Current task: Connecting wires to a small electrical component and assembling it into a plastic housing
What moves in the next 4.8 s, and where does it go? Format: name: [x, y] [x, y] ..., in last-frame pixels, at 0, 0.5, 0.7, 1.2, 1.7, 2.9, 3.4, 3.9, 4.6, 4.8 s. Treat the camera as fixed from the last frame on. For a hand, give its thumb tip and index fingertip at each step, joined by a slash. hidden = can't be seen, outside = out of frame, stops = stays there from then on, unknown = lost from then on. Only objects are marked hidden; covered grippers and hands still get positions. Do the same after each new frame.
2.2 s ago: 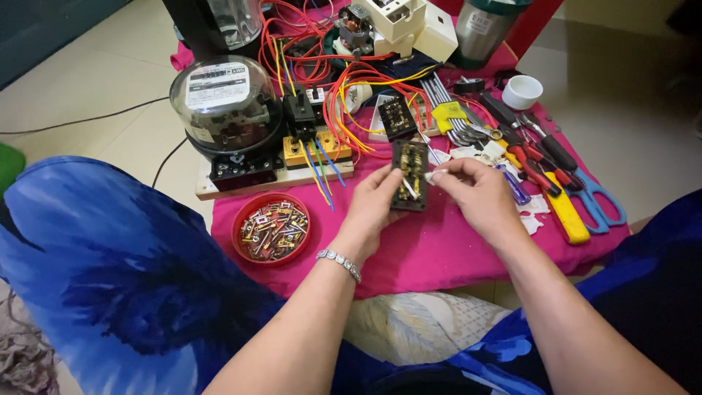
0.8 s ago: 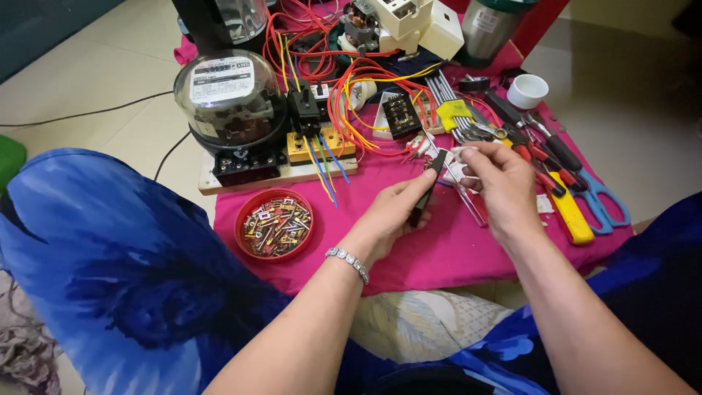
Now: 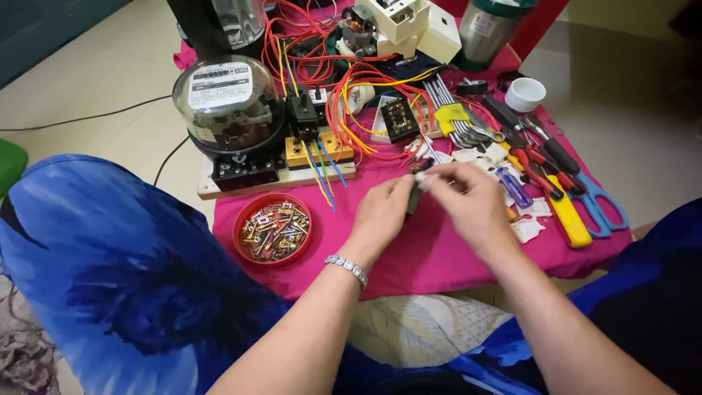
black electrical switch base with brass terminals and white strip: [416, 191] [427, 198] [409, 184] [416, 177] [433, 200] [424, 193] [424, 195] [422, 190] [417, 188] [412, 185]
small crumpled white wipe: [422, 179] [443, 170] [407, 191] [457, 157] [435, 166] [431, 172] [433, 180] [428, 187] [412, 181] [419, 186]
left hand: [411, 179]/[412, 190] [421, 188]/[426, 205] [404, 177]/[411, 197] [398, 152]/[420, 171] [426, 165]/[442, 187] [416, 169]/[418, 167] [419, 171]/[417, 157] [424, 174]/[416, 151] [406, 160]/[419, 163] [395, 156]/[415, 167]
right hand: [428, 183]/[426, 173] [452, 174]/[449, 164] [413, 194]/[413, 183] [461, 157]/[465, 147] [442, 170]/[441, 162] [440, 181]/[439, 174] [438, 184]/[438, 179] [430, 182]/[432, 185] [417, 186]/[414, 179] [429, 189]/[424, 183]

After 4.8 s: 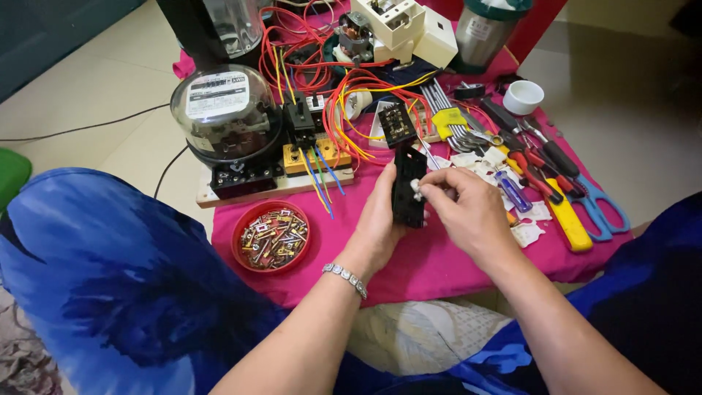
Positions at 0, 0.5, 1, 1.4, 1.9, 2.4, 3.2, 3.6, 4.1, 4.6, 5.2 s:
black electrical switch base with brass terminals and white strip: [410, 188] [433, 205] [419, 198] [423, 198] [429, 199] [424, 196] [420, 203] [410, 194] [408, 194] [400, 183] [397, 186]
small crumpled white wipe: [417, 189] [439, 176] [421, 176] [431, 174] [443, 178] [434, 178] [427, 182] [418, 195] [415, 195] [403, 194] [398, 200]
left hand: [392, 160]/[413, 170] [427, 184]/[432, 172] [413, 176]/[418, 161] [418, 183]/[419, 162] [426, 188]/[427, 165] [420, 186]/[419, 166] [414, 185]/[414, 169] [402, 170]/[405, 158] [401, 174]/[402, 161] [392, 171]/[393, 156] [388, 171]/[391, 157]
right hand: [427, 192]/[422, 186] [447, 171]/[446, 174] [422, 186]/[423, 171] [432, 178]/[435, 175] [444, 181]/[444, 173] [432, 186]/[434, 178] [429, 190]/[430, 184] [422, 205]/[422, 198] [419, 207]/[418, 200] [404, 210]/[405, 204] [405, 214]/[402, 206]

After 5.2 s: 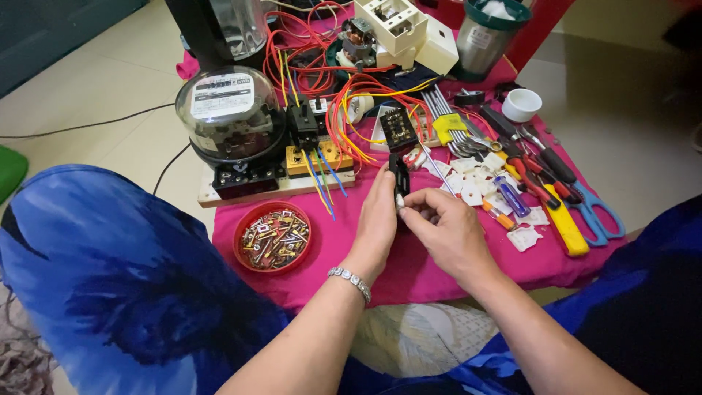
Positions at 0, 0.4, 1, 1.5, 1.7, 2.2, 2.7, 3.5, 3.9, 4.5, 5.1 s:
black electrical switch base with brass terminals and white strip: [399, 188] [397, 183] [401, 180] [405, 179] [402, 177] [381, 172] [389, 180] [393, 188] [396, 186] [400, 182] [417, 182]
small crumpled white wipe: [400, 202] [401, 211] [401, 203] [405, 214] [403, 209] [394, 207] [400, 209] [431, 194] [422, 192] [422, 196] [424, 203]
left hand: [392, 172]/[394, 159] [390, 169]/[387, 154] [394, 167]/[391, 146] [402, 174]/[399, 149] [396, 167]/[393, 142] [371, 159]/[369, 149] [378, 164]/[379, 155] [370, 170]/[386, 174] [376, 162]/[391, 169] [385, 161]/[384, 154] [406, 173]/[401, 152]
right hand: [407, 216]/[404, 208] [408, 223]/[406, 217] [403, 214]/[399, 209] [408, 221]/[398, 221] [409, 209]/[402, 212] [393, 221]/[396, 214] [404, 222]/[399, 215] [436, 202]/[435, 193] [422, 200]/[423, 190] [427, 204]/[431, 192] [425, 213]/[429, 207]

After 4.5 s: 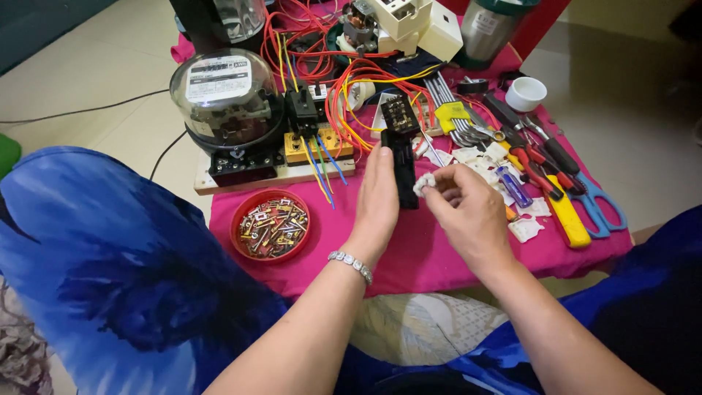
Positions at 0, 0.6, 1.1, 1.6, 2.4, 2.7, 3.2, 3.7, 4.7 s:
black electrical switch base with brass terminals and white strip: [401, 170] [419, 170] [426, 167] [413, 177] [417, 179] [411, 180] [412, 172] [422, 180] [413, 177]
small crumpled white wipe: [423, 184] [425, 192] [426, 199] [422, 179] [422, 186] [418, 189] [417, 187] [415, 186] [411, 191]
left hand: [386, 148]/[385, 142] [408, 160]/[403, 139] [426, 171]/[416, 141] [396, 153]/[398, 146] [406, 156]/[403, 147] [401, 157]/[399, 147] [403, 161]/[397, 146] [403, 161]/[412, 152] [395, 158]/[402, 148]
right hand: [429, 193]/[432, 180] [425, 202]/[430, 196] [423, 210]/[428, 200] [427, 187]/[429, 178] [426, 191]/[426, 177] [420, 199]/[418, 180] [420, 202]/[417, 193] [417, 189]/[418, 179] [418, 198]/[418, 191]

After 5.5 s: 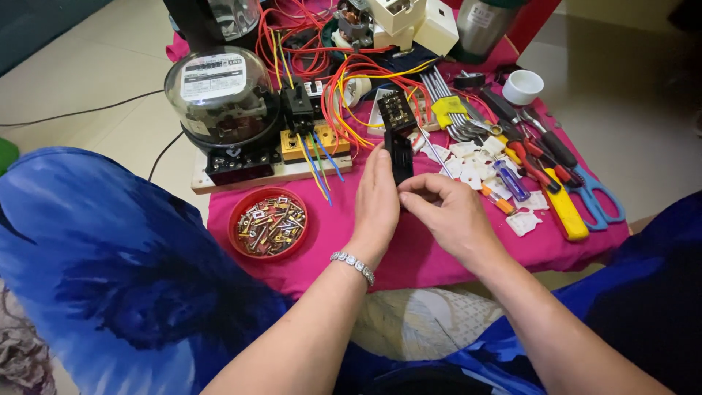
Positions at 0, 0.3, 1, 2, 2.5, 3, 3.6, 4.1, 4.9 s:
black electrical switch base with brass terminals and white strip: [400, 167] [395, 165] [386, 161] [390, 175] [410, 168] [421, 183] [425, 195] [423, 200] [417, 193]
small crumpled white wipe: [400, 196] [397, 199] [392, 195] [411, 176] [439, 157] [431, 165] [448, 156] [451, 163] [439, 165]
left hand: [382, 152]/[386, 142] [374, 150]/[380, 141] [365, 144]/[378, 151] [373, 160]/[383, 169] [395, 148]/[406, 166] [417, 169]/[415, 154] [435, 164]/[425, 164] [442, 176]/[438, 169] [412, 159]/[420, 180]
right hand: [405, 199]/[400, 191] [409, 205]/[403, 198] [396, 200]/[393, 191] [413, 182]/[415, 170] [446, 162]/[445, 152] [435, 168]/[434, 159] [453, 156]/[451, 150] [452, 155]/[449, 153] [449, 168]/[444, 159]

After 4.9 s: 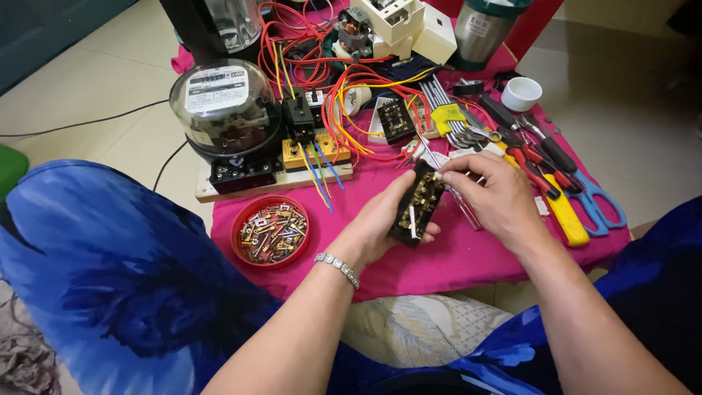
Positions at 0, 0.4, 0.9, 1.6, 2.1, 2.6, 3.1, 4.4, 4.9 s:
black electrical switch base with brass terminals and white strip: [418, 203] [418, 201] [412, 194] [416, 194] [409, 187] [384, 176] [378, 173] [416, 194] [435, 206]
small crumpled white wipe: [439, 176] [441, 170] [426, 182] [437, 181] [428, 188] [416, 192] [409, 198] [411, 185] [436, 168]
left hand: [412, 169]/[421, 190] [409, 167]/[423, 187] [399, 161]/[406, 173] [406, 163]/[413, 177] [397, 153]/[403, 168] [351, 151]/[389, 153] [346, 148]/[382, 151] [394, 160]/[420, 169] [417, 170]/[444, 191]
right hand: [448, 178]/[444, 169] [448, 175]/[445, 166] [428, 189]/[430, 182] [441, 179]/[442, 176] [433, 187]/[433, 184] [425, 190]/[422, 182] [412, 198]/[413, 193] [417, 188]/[419, 183] [439, 174]/[444, 169]

